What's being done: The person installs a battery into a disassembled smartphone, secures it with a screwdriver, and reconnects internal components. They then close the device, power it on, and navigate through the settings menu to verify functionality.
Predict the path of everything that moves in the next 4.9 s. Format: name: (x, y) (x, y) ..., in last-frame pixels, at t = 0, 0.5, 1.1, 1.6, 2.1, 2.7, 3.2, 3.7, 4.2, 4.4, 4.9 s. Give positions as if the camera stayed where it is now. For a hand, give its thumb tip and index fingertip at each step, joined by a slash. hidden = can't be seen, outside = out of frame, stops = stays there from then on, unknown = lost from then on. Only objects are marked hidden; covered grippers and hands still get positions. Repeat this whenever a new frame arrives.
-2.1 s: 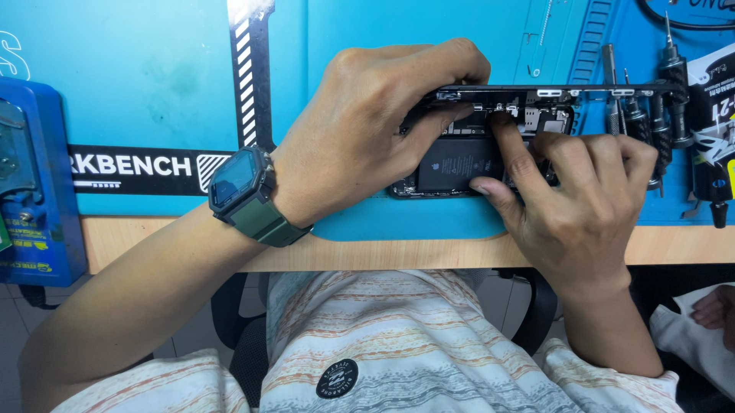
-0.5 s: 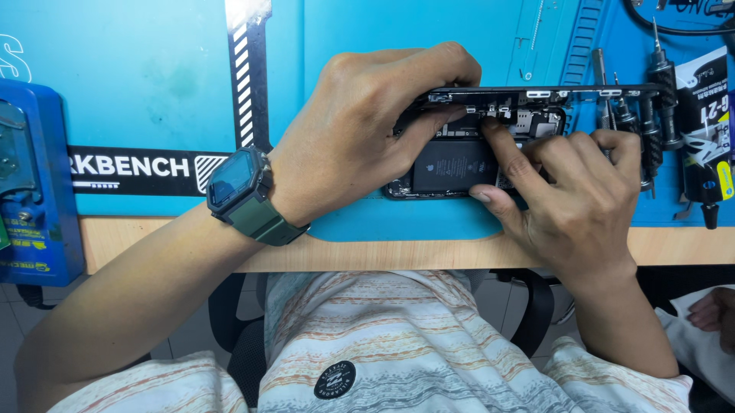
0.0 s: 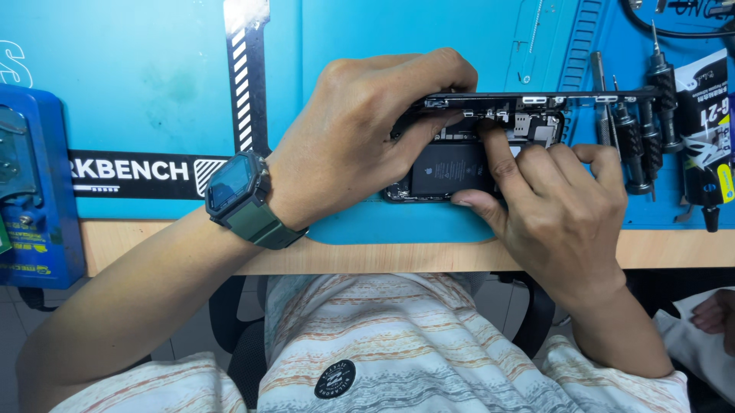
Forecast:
left hand: (458, 109)/(463, 105) (462, 111)/(463, 102) (461, 111)/(463, 102) (460, 111)/(462, 97) (456, 110)/(466, 95) (456, 107)/(459, 102) (456, 107)/(460, 99) (462, 113)/(463, 96) (464, 109)/(463, 89) stops
right hand: (452, 204)/(493, 137) (488, 212)/(509, 149) (492, 209)/(493, 141) (502, 201)/(492, 145) (484, 193)/(491, 139) (482, 203)/(489, 138) (475, 205)/(494, 137) (530, 210)/(536, 158) (472, 220)/(500, 148) (459, 218)/(504, 149) (462, 216)/(501, 150)

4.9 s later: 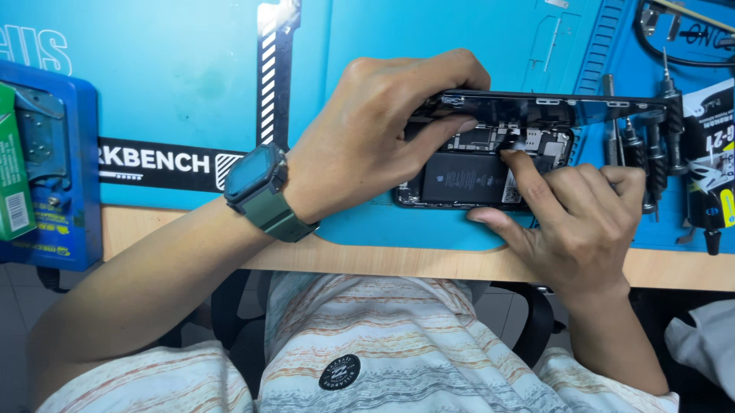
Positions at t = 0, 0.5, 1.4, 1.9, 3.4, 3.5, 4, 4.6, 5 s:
black smartphone: (485, 161) (491, 160) (501, 160) (524, 163) (521, 171) (528, 171) (532, 172) (518, 174) (544, 181)
left hand: (479, 121)/(477, 100) (481, 122)/(480, 99) (476, 115)/(476, 94) (492, 120)/(487, 96) (481, 132)/(486, 117) (489, 145)/(494, 125) (462, 231)/(472, 197) (478, 225)/(534, 136) (513, 234)/(568, 142)
right hand: (470, 223)/(511, 162) (470, 225)/(519, 160) (468, 223)/(511, 163) (467, 212)/(531, 153) (467, 227)/(516, 159) (508, 249)/(551, 181) (558, 254)/(620, 187) (536, 230)/(605, 177) (528, 229)/(606, 134)

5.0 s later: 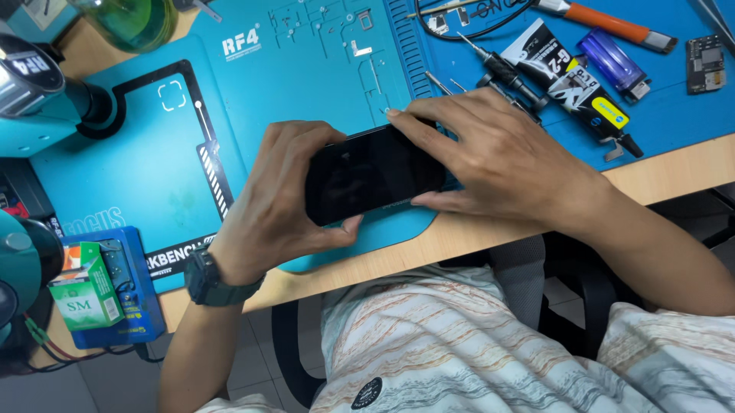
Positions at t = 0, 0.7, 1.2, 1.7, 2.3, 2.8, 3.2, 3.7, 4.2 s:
black smartphone: (374, 172) (280, 64) (296, 88) (319, 102) (310, 95) (302, 93) (250, 77) (305, 95) (311, 98)
left hand: (367, 218)/(343, 146) (215, 77)/(275, 24) (236, 77)/(324, 41) (250, 79)/(313, 20) (252, 82)/(321, 58) (228, 75)/(295, 14) (172, 70)/(279, 20) (240, 81)/(321, 41) (244, 85)/(318, 38)
right hand: (421, 209)/(395, 124) (320, 183)/(342, 84) (335, 143)/(354, 74) (379, 135)/outside (352, 217)/(321, 119) (371, 144)/(375, 10) (410, 82)/outside (381, 120)/(378, 44) (365, 137)/(370, 52)

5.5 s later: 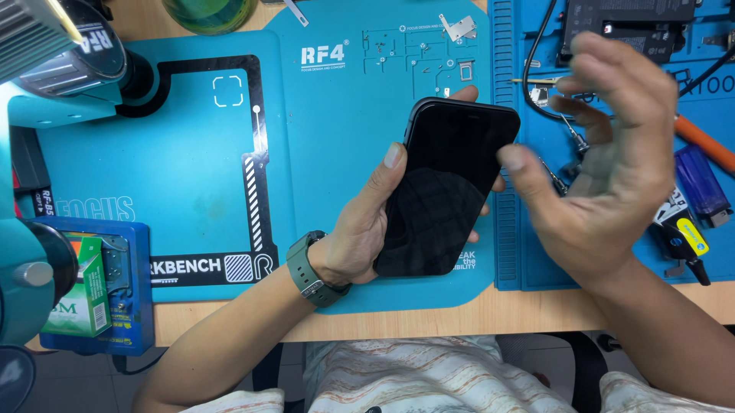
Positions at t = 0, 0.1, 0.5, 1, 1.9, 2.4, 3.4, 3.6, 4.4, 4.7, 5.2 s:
black smartphone: (442, 187) (446, 186) (436, 187) (427, 182) (417, 176) (414, 185) (417, 185) (414, 182) (423, 175) (445, 186) (464, 221)
left hand: (398, 153)/(463, 112) (399, 150)/(465, 101) (396, 149)/(445, 100) (382, 143)/(431, 96) (364, 128)/(467, 127) (357, 153)/(433, 147) (365, 143)/(443, 139) (359, 154)/(422, 139) (368, 159)/(378, 137) (407, 151)/(488, 170) (450, 182)/(513, 221)
right hand: (510, 151)/(585, 71) (570, 127)/(573, 96) (526, 156)/(533, 122) (509, 162)/(526, 116) (423, 291)/(530, 93) (415, 307)/(503, 164) (409, 286)/(461, 204) (404, 278)/(461, 207) (430, 320)/(442, 132) (458, 268)/(485, 85) (535, 140)/(520, 145)

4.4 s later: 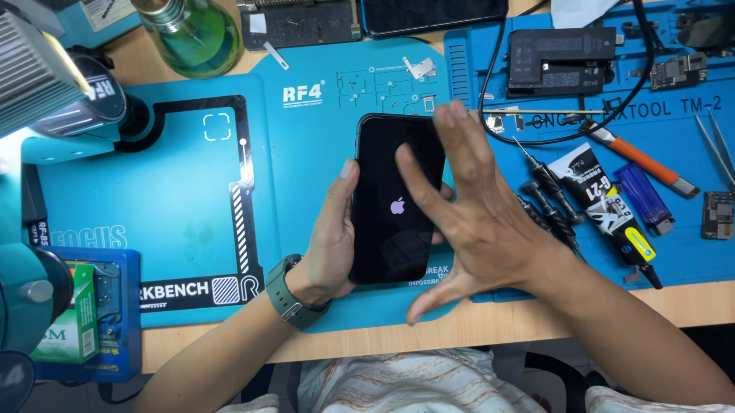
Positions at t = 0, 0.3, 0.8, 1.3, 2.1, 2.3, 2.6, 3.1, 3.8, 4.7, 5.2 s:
black smartphone: (396, 200) (410, 209) (428, 239) (401, 197) (391, 189) (389, 191) (389, 201) (389, 207) (387, 208) stops
left hand: (343, 187)/(355, 167) (374, 178)/(448, 193) (410, 205)/(473, 238) (357, 166)/(436, 167) (339, 168)/(421, 164) (337, 162)/(427, 159) (336, 174)/(423, 173) (334, 179)/(420, 186) (331, 181)/(417, 189) (330, 174)/(412, 180) (330, 175)/(411, 182)
right hand: (405, 334)/(400, 162) (424, 281)/(434, 122) (480, 166)/(471, 171) (411, 222)/(464, 121) (483, 166)/(486, 157) (481, 168)/(487, 154) (472, 174)/(479, 160) (472, 175)/(482, 156) (454, 188)/(458, 157) (451, 192)/(454, 159) (448, 193)/(454, 157)

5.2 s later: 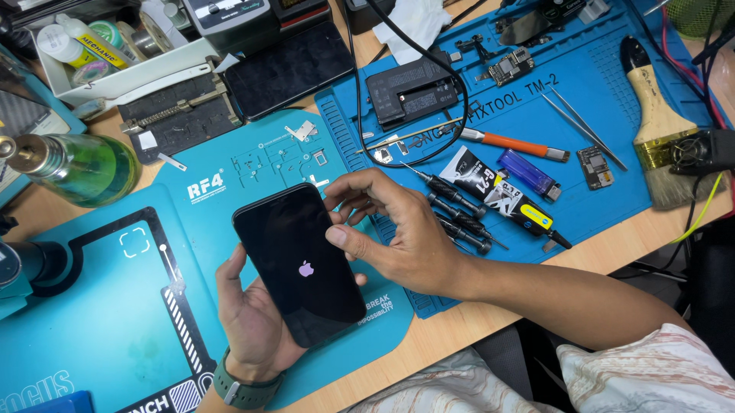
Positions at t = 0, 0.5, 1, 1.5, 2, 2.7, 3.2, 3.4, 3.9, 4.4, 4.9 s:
black smartphone: (300, 264) (301, 263) (301, 264) (306, 259) (308, 260) (282, 245) (274, 241) (270, 242) (260, 240) (267, 242) (300, 249)
left hand: (240, 252)/(319, 231) (242, 251)/(324, 228) (245, 245)/(329, 218) (252, 237)/(334, 218) (255, 234)/(334, 214) (212, 231)/(308, 196) (211, 234)/(300, 193) (206, 236)/(293, 193) (195, 239)/(289, 190) (203, 237)/(291, 189) (252, 228)/(323, 227)
right hand: (330, 238)/(330, 205) (331, 237)/(329, 202) (330, 234)/(327, 199) (338, 231)/(335, 194) (340, 231)/(336, 193) (347, 366)/(339, 375) (395, 329)/(411, 364) (399, 330)/(409, 346) (435, 194)/(436, 207) (390, 190)/(406, 192) (327, 313)/(299, 215)

